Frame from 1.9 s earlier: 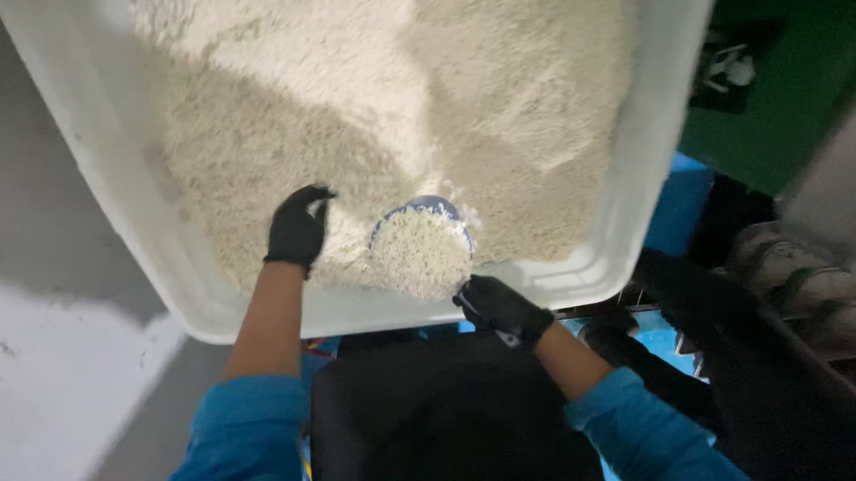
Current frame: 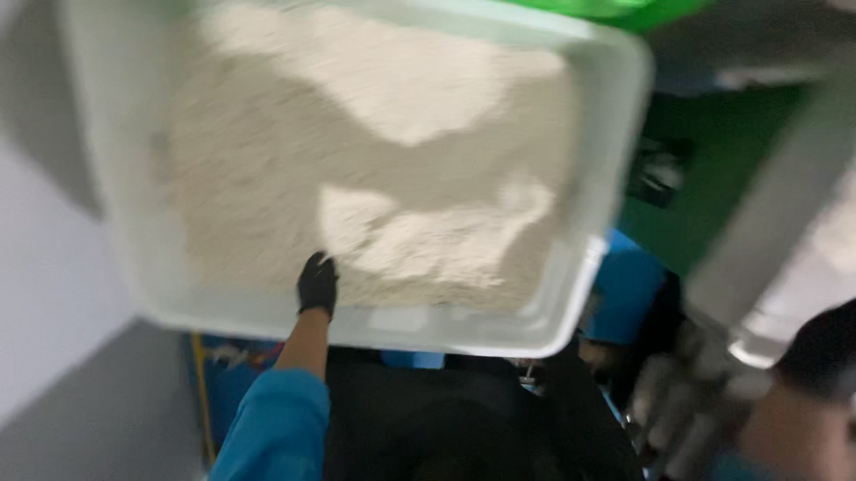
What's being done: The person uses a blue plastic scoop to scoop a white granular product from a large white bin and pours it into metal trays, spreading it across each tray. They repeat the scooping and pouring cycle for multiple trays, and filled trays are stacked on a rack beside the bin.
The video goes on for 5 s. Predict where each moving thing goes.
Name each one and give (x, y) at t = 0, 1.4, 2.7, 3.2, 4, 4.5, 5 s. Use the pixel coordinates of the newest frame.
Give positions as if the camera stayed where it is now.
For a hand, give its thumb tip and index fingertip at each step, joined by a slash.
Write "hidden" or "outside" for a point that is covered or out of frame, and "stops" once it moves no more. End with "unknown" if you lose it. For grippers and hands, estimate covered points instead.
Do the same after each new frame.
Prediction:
blue plastic scoop: hidden (328, 268) outside outside (376, 241) (399, 251) (526, 288)
left hand: (333, 250)/(326, 237) (260, 228)/(269, 222) (431, 266)/(434, 258) (374, 256)/(361, 238) (308, 219)/(320, 220) (317, 207)/(340, 221) (409, 244)/(406, 236)
right hand: (819, 273)/outside (366, 304)/(362, 325) outside (809, 333)/outside (345, 267)/(366, 269) (412, 315)/(412, 309) (530, 385)/(530, 351)

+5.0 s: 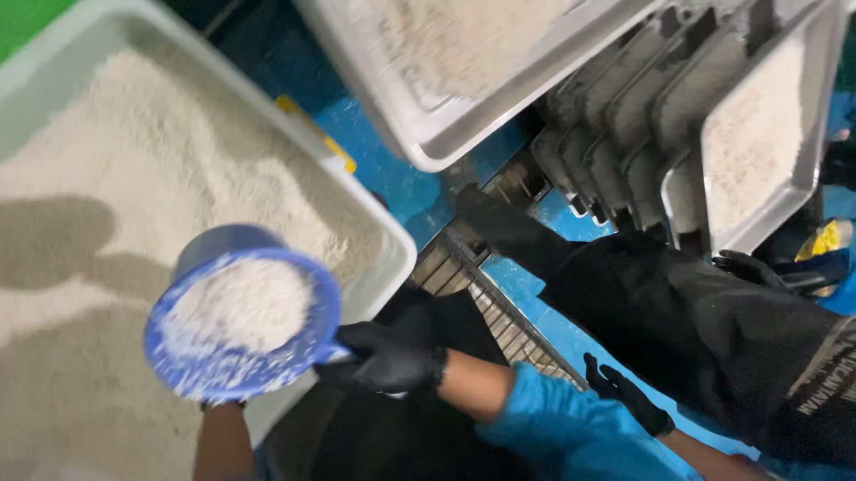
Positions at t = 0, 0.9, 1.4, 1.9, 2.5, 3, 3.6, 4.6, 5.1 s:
blue plastic scoop: (241, 314) outside (252, 247) (175, 237) (181, 320) (260, 347) (301, 330) outside outside
left hand: (233, 311)/(233, 302) (269, 311)/(273, 300) (208, 337)/(196, 333) (44, 385)/(0, 409) (149, 348)/(158, 335) (101, 372)/(107, 364) (255, 332)/(257, 315) (259, 306)/(249, 292) (288, 275)/(316, 256)
right hand: (330, 369)/(311, 342) outside (263, 282)/(277, 249) (185, 284)/(193, 242) (193, 345)/(222, 352) (317, 354)/(318, 353) (370, 342)/(351, 327) (486, 123)/(479, 110) outside

